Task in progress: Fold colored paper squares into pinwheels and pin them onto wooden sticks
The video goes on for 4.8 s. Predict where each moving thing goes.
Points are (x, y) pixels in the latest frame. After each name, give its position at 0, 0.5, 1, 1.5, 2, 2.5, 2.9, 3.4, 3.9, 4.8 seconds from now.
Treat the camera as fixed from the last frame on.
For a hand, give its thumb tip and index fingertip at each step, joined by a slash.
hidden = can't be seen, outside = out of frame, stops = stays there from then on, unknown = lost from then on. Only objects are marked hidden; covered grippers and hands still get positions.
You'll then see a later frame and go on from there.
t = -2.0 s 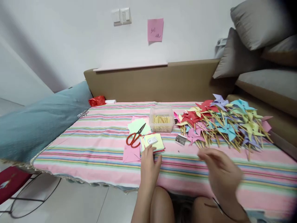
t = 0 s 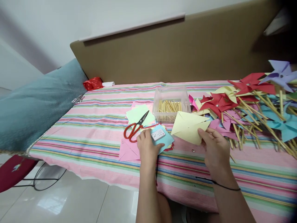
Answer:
stack of colored paper squares: (162, 139) (160, 140) (160, 140) (160, 140) (158, 140) (151, 138) stops
left hand: (161, 144)/(152, 131) (154, 143)/(145, 129) (153, 143)/(145, 131) (152, 142)/(146, 131) (144, 138)/(144, 132) (155, 130)/(153, 127) (173, 111)/(188, 120) (190, 127)/(186, 122) (185, 129)/(183, 125) (189, 127)/(181, 120)
right hand: (198, 129)/(201, 130) (199, 129)/(202, 130) (198, 129)/(200, 130) (196, 130)/(199, 130) (195, 130)/(198, 131) (198, 128)/(199, 129) (214, 133)/(206, 136) (219, 128)/(221, 132) (205, 126)/(201, 127) (197, 132)/(193, 130)

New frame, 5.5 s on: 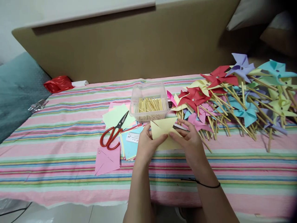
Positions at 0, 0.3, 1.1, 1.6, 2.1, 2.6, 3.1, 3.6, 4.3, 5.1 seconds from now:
left hand: (170, 134)/(161, 124) (167, 133)/(158, 125) (163, 128)/(155, 124) (157, 124)/(157, 121) (168, 132)/(157, 121) (169, 132)/(159, 122) (167, 134)/(156, 121) (168, 136)/(157, 123) (165, 134)/(154, 121) (166, 134)/(155, 121)
right hand: (170, 131)/(178, 120) (170, 132)/(178, 121) (170, 131)/(179, 121) (170, 131)/(178, 123) (169, 132)/(176, 123) (167, 133)/(175, 123) (168, 134)/(176, 123) stops

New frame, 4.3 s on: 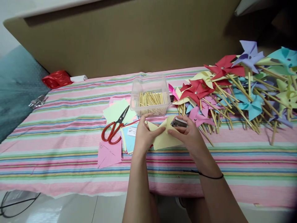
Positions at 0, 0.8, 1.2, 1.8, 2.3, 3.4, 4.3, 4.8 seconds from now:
yellow paper square: (166, 131) (166, 133) (165, 133) (167, 132) (162, 126) (164, 119) (164, 117) (160, 118)
left hand: (166, 127)/(154, 115) (168, 127)/(156, 115) (167, 127)/(155, 115) (168, 129)/(158, 116) (162, 122)/(149, 117) (163, 117)/(148, 118) (164, 117)/(149, 117) (159, 116)/(144, 117)
right hand: (168, 128)/(176, 117) (167, 129)/(176, 117) (167, 129)/(176, 117) (168, 129)/(178, 117) (178, 119)/(179, 115) (174, 122)/(172, 120) (172, 121)/(168, 119) (177, 118)/(175, 119)

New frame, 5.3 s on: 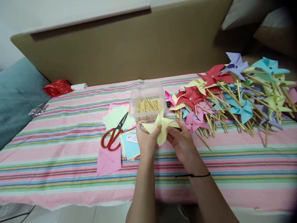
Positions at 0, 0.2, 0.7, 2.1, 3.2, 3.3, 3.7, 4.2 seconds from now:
yellow paper square: (161, 125) (162, 126) (163, 126) (169, 126) (171, 125) (172, 125) (172, 125) (169, 129)
left hand: (161, 125)/(147, 123) (162, 125)/(148, 123) (165, 125)/(149, 124) (169, 126)/(153, 129) (172, 126)/(156, 127) (172, 126)/(156, 127) (172, 126)/(156, 126) (169, 130)/(157, 122)
right hand: (168, 126)/(172, 118) (166, 127)/(178, 118) (165, 127)/(179, 117) (174, 123)/(191, 118) (176, 123)/(196, 119) (176, 123)/(196, 118) (177, 123)/(197, 118) (170, 127)/(190, 113)

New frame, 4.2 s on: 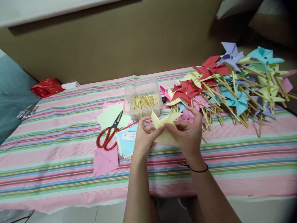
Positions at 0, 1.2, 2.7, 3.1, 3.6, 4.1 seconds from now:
left hand: (165, 126)/(152, 119) (161, 127)/(147, 120) (161, 122)/(146, 124) (163, 123)/(147, 125) (166, 124)/(151, 122) (160, 121)/(150, 119)
right hand: (166, 123)/(185, 108) (163, 128)/(174, 113) (162, 125)/(166, 121) (165, 124)/(169, 120) stops

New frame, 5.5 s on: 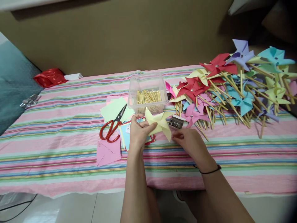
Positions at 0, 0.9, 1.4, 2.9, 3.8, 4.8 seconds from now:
yellow paper square: (159, 122) (158, 118) (166, 118) (167, 118) stops
small metal thumbtack: (173, 138) (180, 122) (171, 123) stops
left hand: (159, 122)/(144, 117) (157, 118)/(141, 116) (167, 121)/(153, 115) (169, 121)/(154, 116) stops
right hand: (174, 137)/(172, 138) (182, 118)/(184, 117) (171, 123)/(171, 123) (172, 122)/(171, 124) (172, 122)/(172, 127) (173, 121)/(185, 112)

